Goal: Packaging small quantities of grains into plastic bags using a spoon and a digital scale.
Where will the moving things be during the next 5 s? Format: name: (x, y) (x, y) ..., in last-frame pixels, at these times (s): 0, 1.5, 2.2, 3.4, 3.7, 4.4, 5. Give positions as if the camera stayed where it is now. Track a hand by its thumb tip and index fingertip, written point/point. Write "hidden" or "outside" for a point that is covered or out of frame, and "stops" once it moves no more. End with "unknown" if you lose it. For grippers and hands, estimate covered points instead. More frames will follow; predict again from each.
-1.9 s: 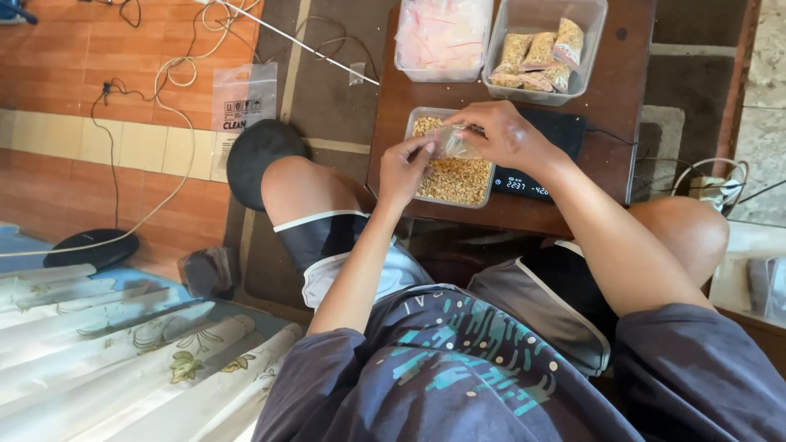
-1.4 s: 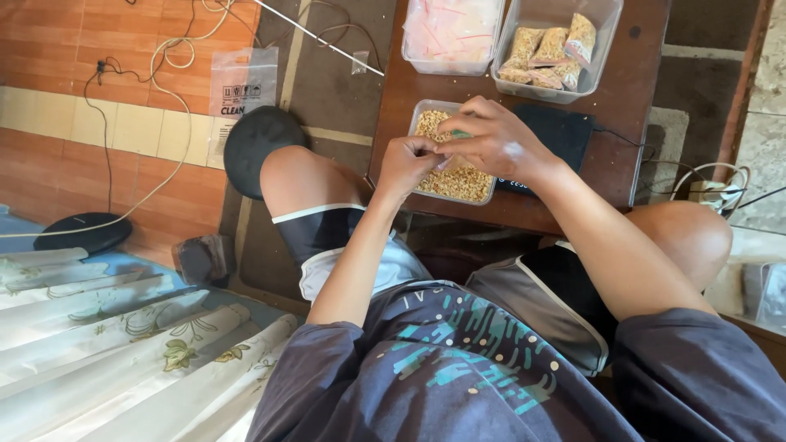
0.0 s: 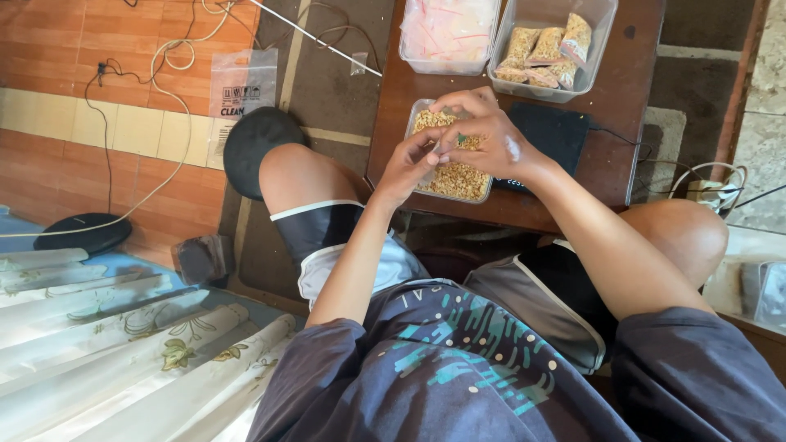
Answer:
small clear plastic bag: (432, 160) (429, 135) (441, 137) stops
green plastic spoon: (462, 139) (464, 125) (463, 122) (464, 131) (486, 104) (470, 126) (475, 114)
left hand: (439, 154)/(453, 135) (451, 143)/(439, 115) (452, 149)/(449, 112) (456, 144)/(447, 119) stops
right hand: (435, 156)/(442, 153) (480, 99)/(482, 79) (455, 125)/(457, 131) (463, 120)/(462, 128) (508, 77)/(503, 94) (476, 111)/(469, 118) (479, 98)/(474, 105)

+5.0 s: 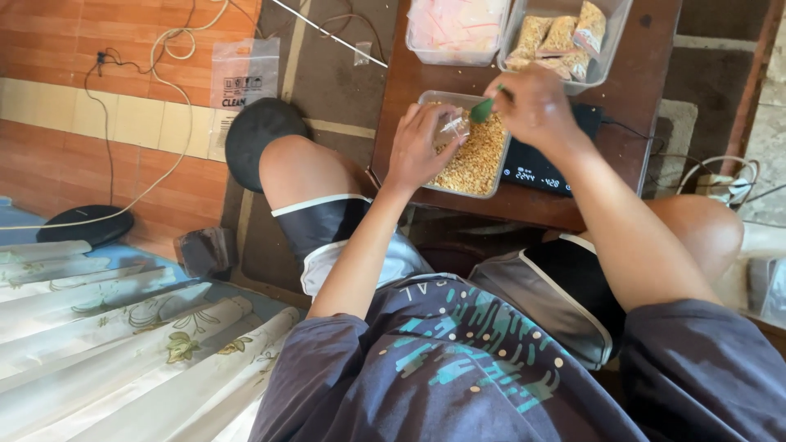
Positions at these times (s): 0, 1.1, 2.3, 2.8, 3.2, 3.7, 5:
green plastic spoon: (486, 106) (487, 105) (487, 101) (495, 101) (493, 102) (482, 107) (476, 120)
right hand: (490, 89)/(485, 97) (495, 92)/(492, 96) (505, 82)/(491, 86) (510, 74)/(500, 87) (504, 82)/(494, 87) (497, 85)/(486, 93) (487, 104)/(474, 118)

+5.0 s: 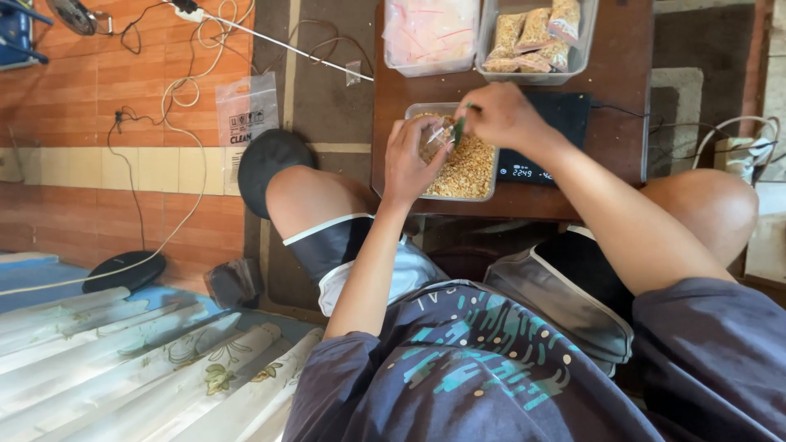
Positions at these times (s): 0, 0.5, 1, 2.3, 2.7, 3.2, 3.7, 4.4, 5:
green plastic spoon: (459, 126) (464, 106) (473, 111) (454, 132) (465, 110) (453, 139) (460, 115) (471, 106) (454, 132)
right hand: (467, 109)/(458, 125) (475, 83)/(465, 92) (484, 82)/(476, 95) (453, 128)/(454, 133) (478, 82)/(467, 90) (456, 136)/(459, 140) (471, 92)/(462, 103) (485, 75)/(476, 88) (461, 115)/(456, 134)

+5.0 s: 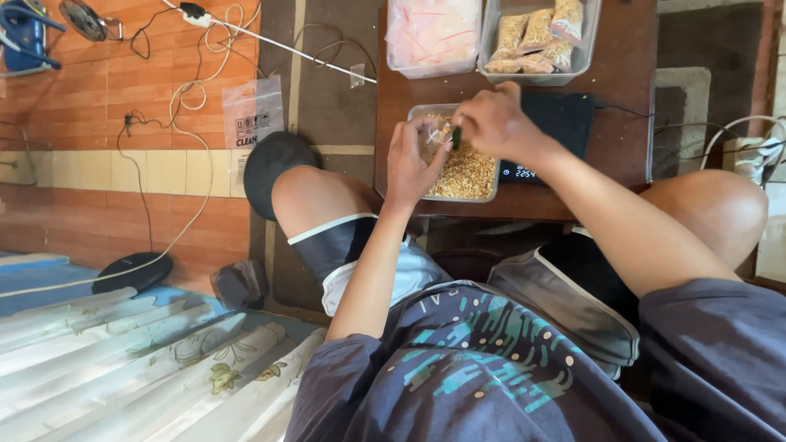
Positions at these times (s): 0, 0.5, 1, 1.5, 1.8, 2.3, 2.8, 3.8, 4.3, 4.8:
green plastic spoon: (457, 134) (469, 101) (472, 112) (469, 113) (473, 115) (475, 115) (466, 112) (479, 103) (472, 120) (477, 104)
left hand: (448, 143)/(431, 122) (451, 146)/(432, 127) (451, 147)/(438, 126) (450, 147)/(437, 126) (453, 152)/(433, 120) (448, 147)/(437, 119) (459, 158)/(440, 116) (453, 148)/(441, 120) stops
right hand: (464, 117)/(458, 136) (487, 75)/(472, 86) (484, 85)/(473, 96) (484, 85)/(470, 102) (486, 88)/(474, 102) (483, 91)/(474, 107) (473, 88)/(466, 98) (493, 76)/(480, 90) (483, 97)/(473, 111) (488, 78)/(476, 89)

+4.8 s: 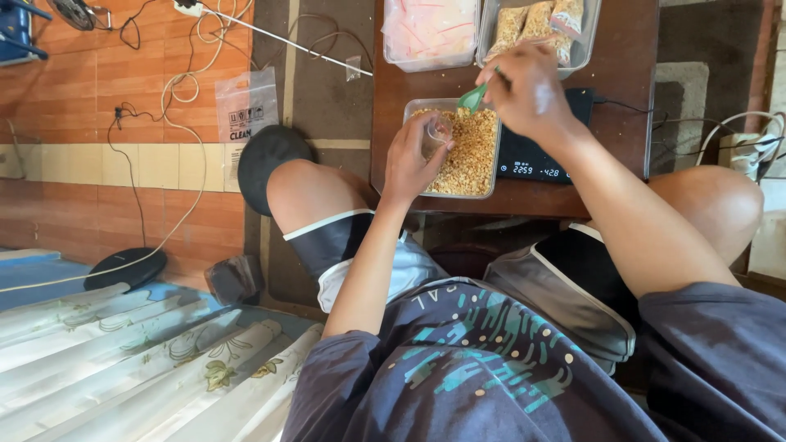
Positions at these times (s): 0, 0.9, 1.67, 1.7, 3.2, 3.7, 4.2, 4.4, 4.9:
green plastic spoon: (476, 96) (468, 109) (476, 100) (476, 99) (459, 108) (454, 129) (461, 106) (456, 125) (455, 113)
right hand: (487, 70)/(475, 81) (480, 92)/(469, 99) (483, 72)/(474, 87) (485, 69)/(477, 85) (475, 84)/(463, 95) (460, 121)/(458, 136) (479, 76)/(467, 90) (467, 118)/(458, 119) (473, 84)/(462, 95)

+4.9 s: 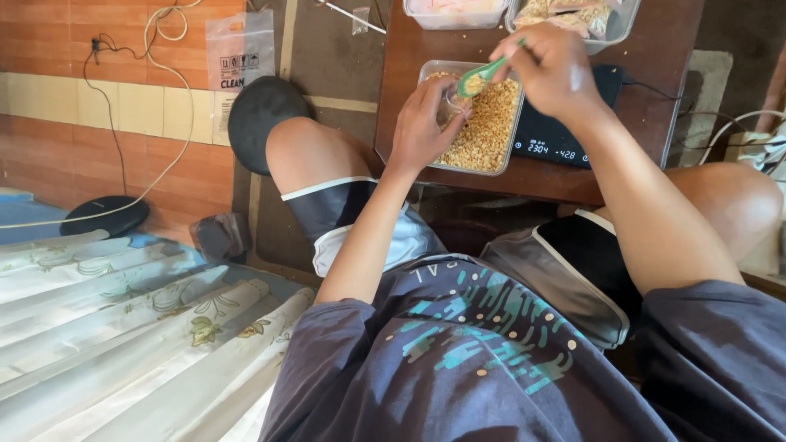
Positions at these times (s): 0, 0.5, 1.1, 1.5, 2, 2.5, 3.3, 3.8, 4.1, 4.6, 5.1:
green plastic spoon: (483, 75) (475, 98) (502, 58) (486, 85) (503, 60) (507, 65) (469, 93) (485, 76) (476, 98) (478, 84) (482, 94)
right hand: (507, 43)/(492, 55) (482, 90)/(479, 105) (523, 27)/(506, 45) (502, 63)/(487, 75) (526, 26)/(511, 46) (531, 27)/(515, 47) (482, 78)/(477, 80) (506, 49)/(498, 68) (484, 101)/(482, 111) (492, 54)/(482, 70) (494, 69)/(480, 91)

